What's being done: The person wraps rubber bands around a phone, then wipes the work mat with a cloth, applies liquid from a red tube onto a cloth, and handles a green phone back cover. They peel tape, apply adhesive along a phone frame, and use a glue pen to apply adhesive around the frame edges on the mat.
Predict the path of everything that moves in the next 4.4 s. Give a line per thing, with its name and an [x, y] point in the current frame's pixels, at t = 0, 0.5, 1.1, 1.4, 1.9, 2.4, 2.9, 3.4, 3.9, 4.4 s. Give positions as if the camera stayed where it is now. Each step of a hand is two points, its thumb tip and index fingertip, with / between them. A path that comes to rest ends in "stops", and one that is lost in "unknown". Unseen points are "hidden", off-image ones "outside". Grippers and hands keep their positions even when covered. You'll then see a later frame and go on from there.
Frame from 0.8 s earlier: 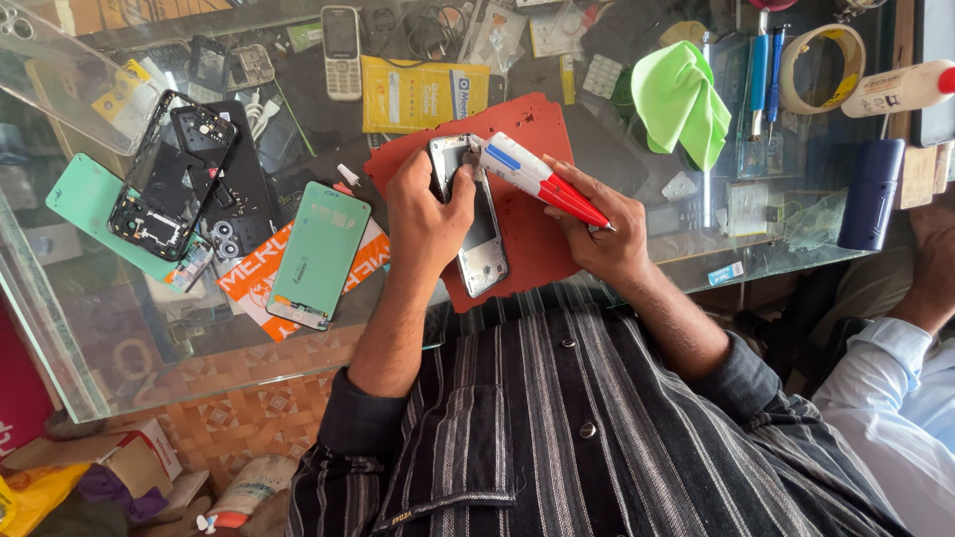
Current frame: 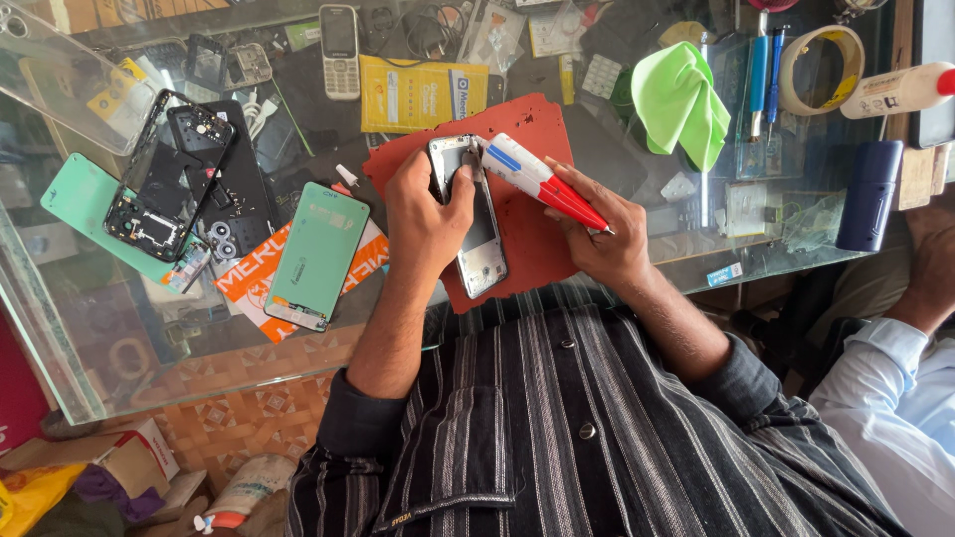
red and white glue tube: [542, 182] [541, 183] [544, 186] [535, 180] [532, 183] [535, 190] [539, 198] [541, 208] [543, 218] [547, 230]
left hand: [466, 168]/[453, 173] [466, 167]/[458, 164] [455, 135]/[447, 106] [445, 136]/[452, 108] [446, 135]/[453, 108] [445, 134]/[453, 107] [444, 136]/[452, 110] [444, 138]/[454, 113] [445, 132]/[452, 105] [445, 131]/[452, 104]
right hand: [546, 206]/[559, 163] [544, 206]/[558, 160] [543, 206]/[556, 153] [540, 207]/[548, 157] [550, 213]/[549, 167] [554, 220]/[552, 175] [559, 229]/[556, 184] [566, 238]/[559, 193] [568, 249]/[561, 205] [569, 260]/[563, 218]

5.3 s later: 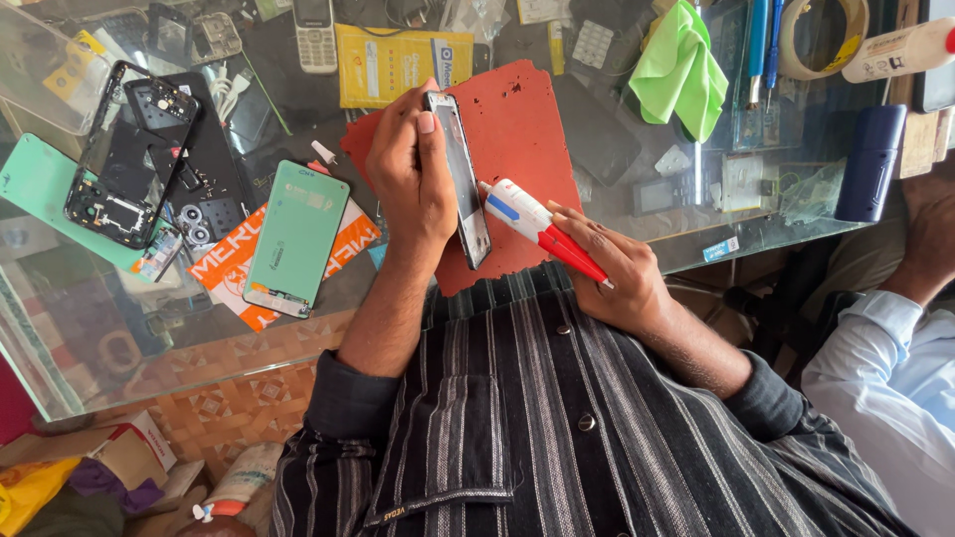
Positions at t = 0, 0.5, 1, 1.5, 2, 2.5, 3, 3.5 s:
red and white glue tube: [543, 230] [547, 239] [552, 249] [556, 261] [564, 277] [560, 263] [557, 262] [561, 271]
right hand: [564, 257]/[558, 216] [568, 261]/[563, 223] [574, 268]/[567, 230] [577, 277]/[574, 243] [585, 293]/[582, 256] [572, 288]/[576, 243] [575, 286]/[572, 244] [583, 289]/[577, 254]

